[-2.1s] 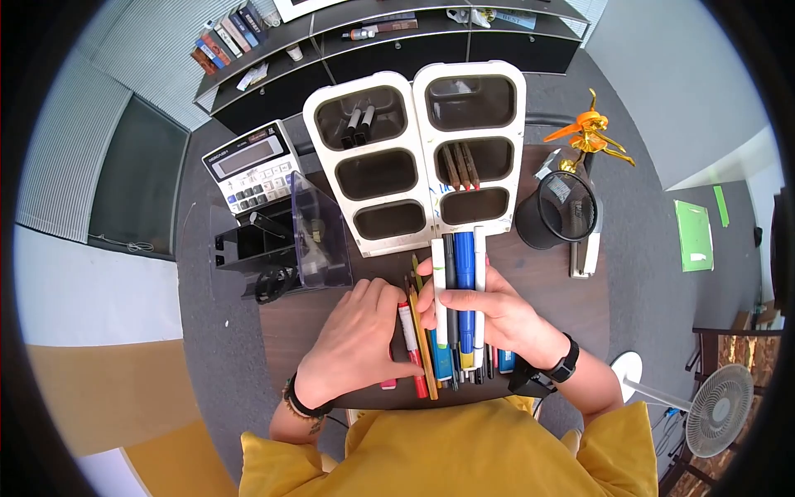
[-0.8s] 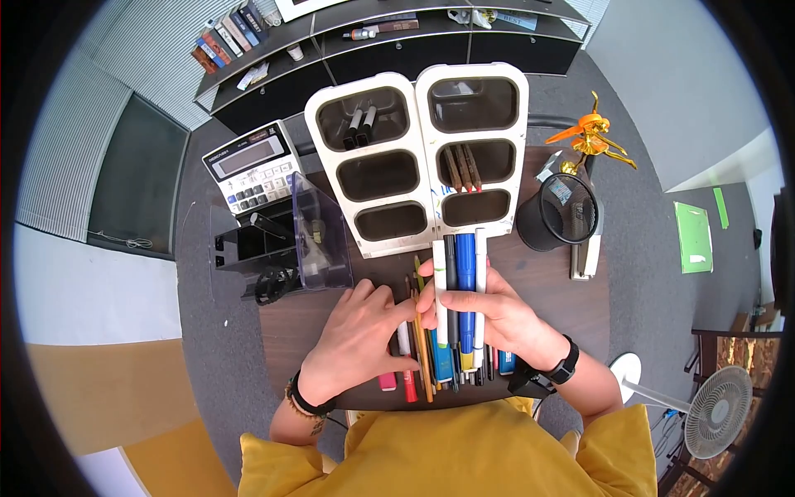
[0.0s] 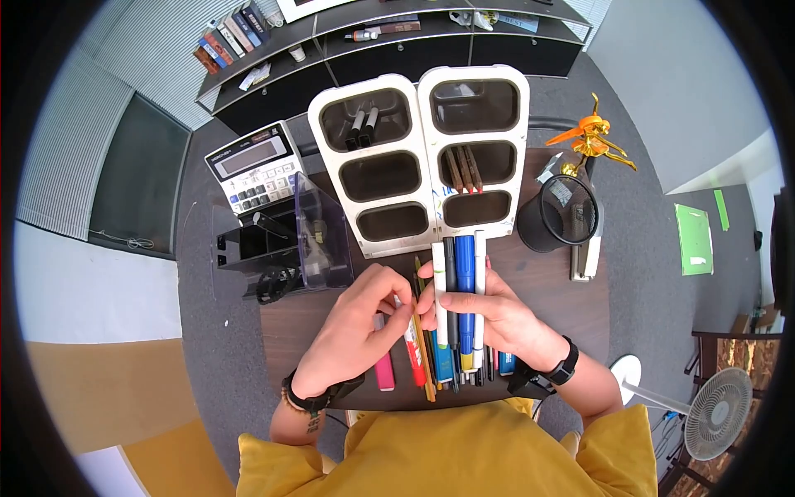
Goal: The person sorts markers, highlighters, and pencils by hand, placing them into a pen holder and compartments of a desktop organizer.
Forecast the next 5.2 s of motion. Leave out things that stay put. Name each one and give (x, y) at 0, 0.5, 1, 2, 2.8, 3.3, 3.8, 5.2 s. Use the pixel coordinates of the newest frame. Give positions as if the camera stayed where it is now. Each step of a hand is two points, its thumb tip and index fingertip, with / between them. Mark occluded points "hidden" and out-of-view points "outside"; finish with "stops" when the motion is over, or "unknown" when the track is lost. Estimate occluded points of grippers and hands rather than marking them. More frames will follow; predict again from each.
red and white marker: (410, 342) (430, 320) (448, 304) (443, 297) (444, 298) (444, 297) (444, 299) (445, 307)
left hand: (410, 313)/(406, 303) (412, 285)/(406, 270) (446, 267)/(424, 232) (431, 272)/(447, 247) (435, 271)/(447, 247) (437, 279)/(444, 246) (440, 281)/(448, 258) (441, 283)/(451, 257)
right hand: (444, 298)/(423, 269) (437, 300)/(414, 277) (454, 285)/(429, 267) (450, 289)/(430, 289) (449, 288)/(427, 285) (448, 288)/(429, 288) (450, 288)/(429, 285) (450, 292)/(421, 281)

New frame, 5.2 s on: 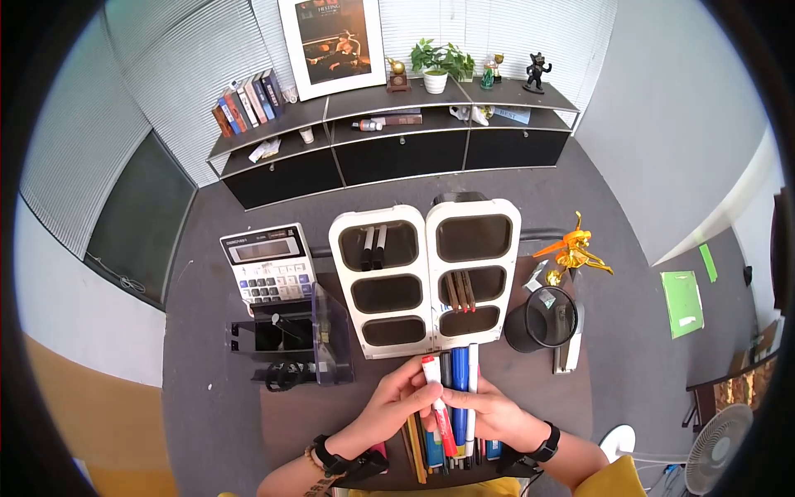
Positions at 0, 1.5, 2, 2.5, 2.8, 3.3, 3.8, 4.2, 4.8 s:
bunch of blue, white and black markers: (460, 393) (463, 400) (467, 404) (480, 404) (576, 366) (589, 336) (586, 324) (580, 316) (565, 307)
red and white marker: (440, 404) (436, 402) (460, 413) (471, 412) (559, 385) (576, 331) (577, 321) (569, 314) (557, 305)
left hand: (437, 385)/(445, 361) (445, 391)/(452, 356) (449, 415)/(459, 376) (422, 389)/(406, 384) (428, 392)/(381, 397) (415, 393)/(367, 395) (364, 376)/(354, 396) (376, 384)/(365, 401) (388, 394)/(362, 404)
right hand: (445, 392)/(418, 381) (432, 414)/(417, 394) (430, 438)/(445, 421) (457, 425)/(464, 422) (569, 385)/(561, 378) (559, 312)/(572, 312) (571, 298)/(579, 299) (557, 297)/(568, 297) (540, 305)/(553, 297)

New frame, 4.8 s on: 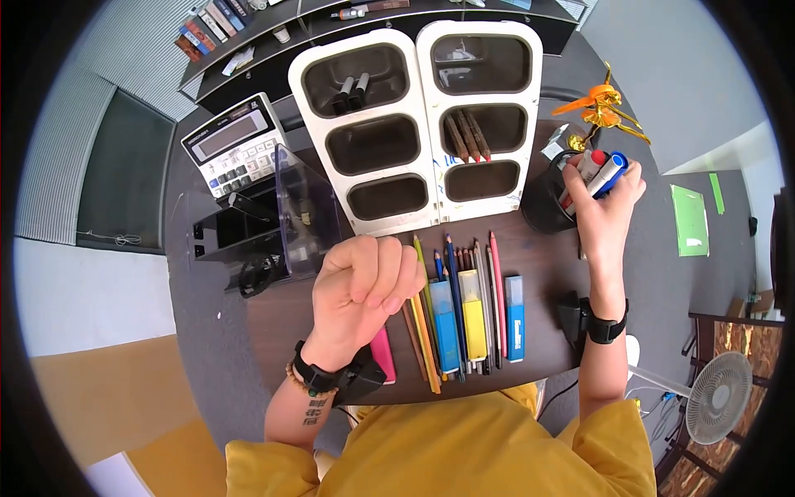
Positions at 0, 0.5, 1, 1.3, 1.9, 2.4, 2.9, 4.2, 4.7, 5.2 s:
bunch of blue, white and black markers: (596, 178) (590, 181) (584, 169) (573, 184) stops
red and white marker: (586, 174) (584, 176) (573, 163) (563, 184) stops
left hand: (382, 280)/(349, 299) (355, 273)/(348, 292) (354, 257)/(356, 293) (362, 251)/(361, 296) (460, 290)/(451, 283) (457, 291)/(468, 288) (454, 293)/(472, 287) (444, 287)/(476, 281) (444, 291)/(476, 285) (449, 299)/(474, 282)
right hand: (567, 171)/(580, 164) (564, 173)/(588, 158) (557, 168)/(595, 153) (570, 175)/(614, 185) (444, 287)/(508, 286) (449, 297)/(509, 284) (451, 296)/(511, 285) (452, 291)/(506, 283) (452, 293)/(505, 282) (457, 286)/(502, 289)

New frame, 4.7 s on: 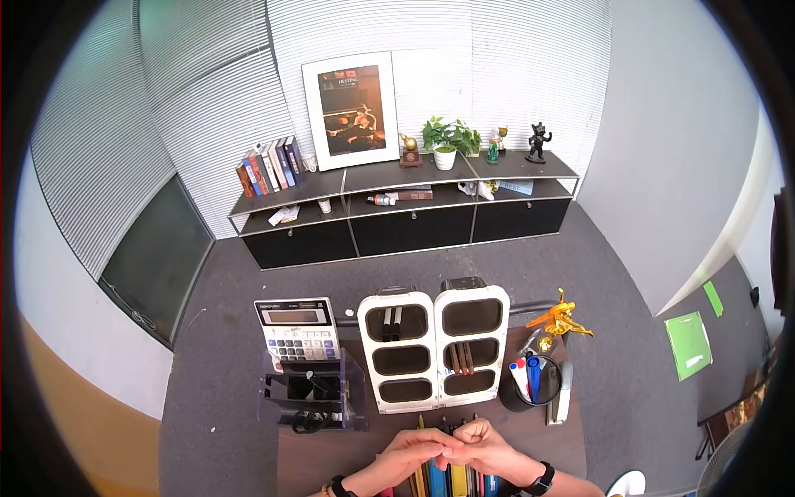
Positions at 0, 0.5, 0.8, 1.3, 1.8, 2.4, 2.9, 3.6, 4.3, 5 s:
right hand: (443, 448)/(481, 443) (446, 444)/(479, 447) (444, 442)/(471, 452) (452, 438)/(440, 442) (454, 441)/(442, 446) (454, 444)/(445, 446) (452, 444)/(442, 447) (454, 445)/(442, 447) (452, 444)/(438, 447) (451, 443)/(437, 451)

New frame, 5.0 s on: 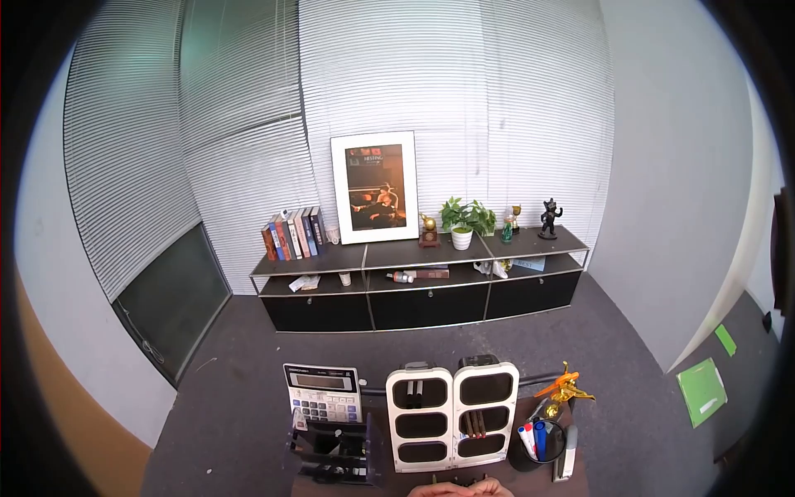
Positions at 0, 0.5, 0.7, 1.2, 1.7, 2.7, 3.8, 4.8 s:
left hand: (452, 494)/(466, 492) (452, 495)/(465, 492) (453, 496)/(465, 492) outside/(465, 493) (453, 495)/(465, 493) outside outside outside
right hand: (463, 495)/outside outside (465, 496)/(457, 496) (464, 496)/outside (464, 496)/outside outside outside outside

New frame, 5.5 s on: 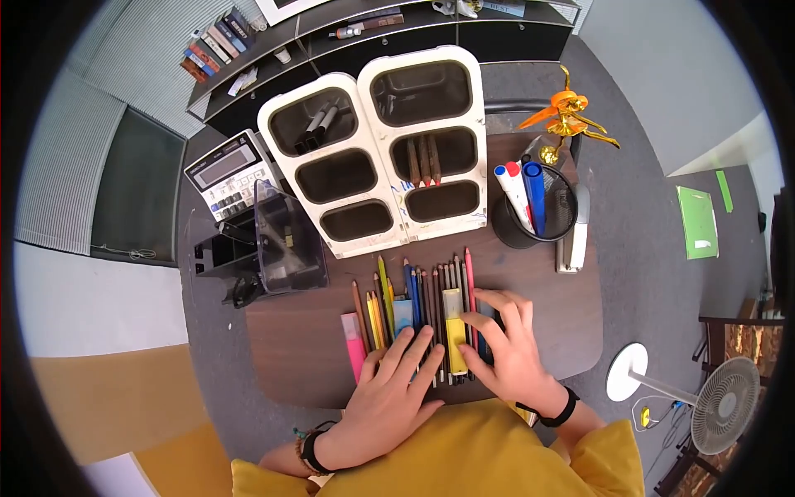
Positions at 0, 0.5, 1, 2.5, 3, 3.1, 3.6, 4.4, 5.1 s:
blue highlighter: (404, 326) (398, 343) (391, 358) hidden hidden (355, 349) stops
yellow highlighter: (456, 332) (446, 337) (442, 346) stops
gray pen: hidden (409, 352) (409, 352) (409, 352) (416, 368) (418, 372) (427, 380) (444, 390) (444, 392)
left hand: (437, 406)/(438, 352) (411, 398)/(408, 330) (404, 395)/(389, 308) (415, 392)/(406, 306) (428, 414)/(413, 337) (429, 416)/(416, 341) (432, 421)/(425, 350) (431, 430)/(451, 355) (425, 432)/(455, 362)
right hand: (467, 347)/(468, 317) (467, 346)/(468, 317) (467, 346)/(468, 317) (468, 346)/(467, 317) (460, 383)/(453, 352) (450, 395)/(441, 368) (444, 411)/(416, 399) (455, 387)/(445, 379) (454, 385)/(468, 332)

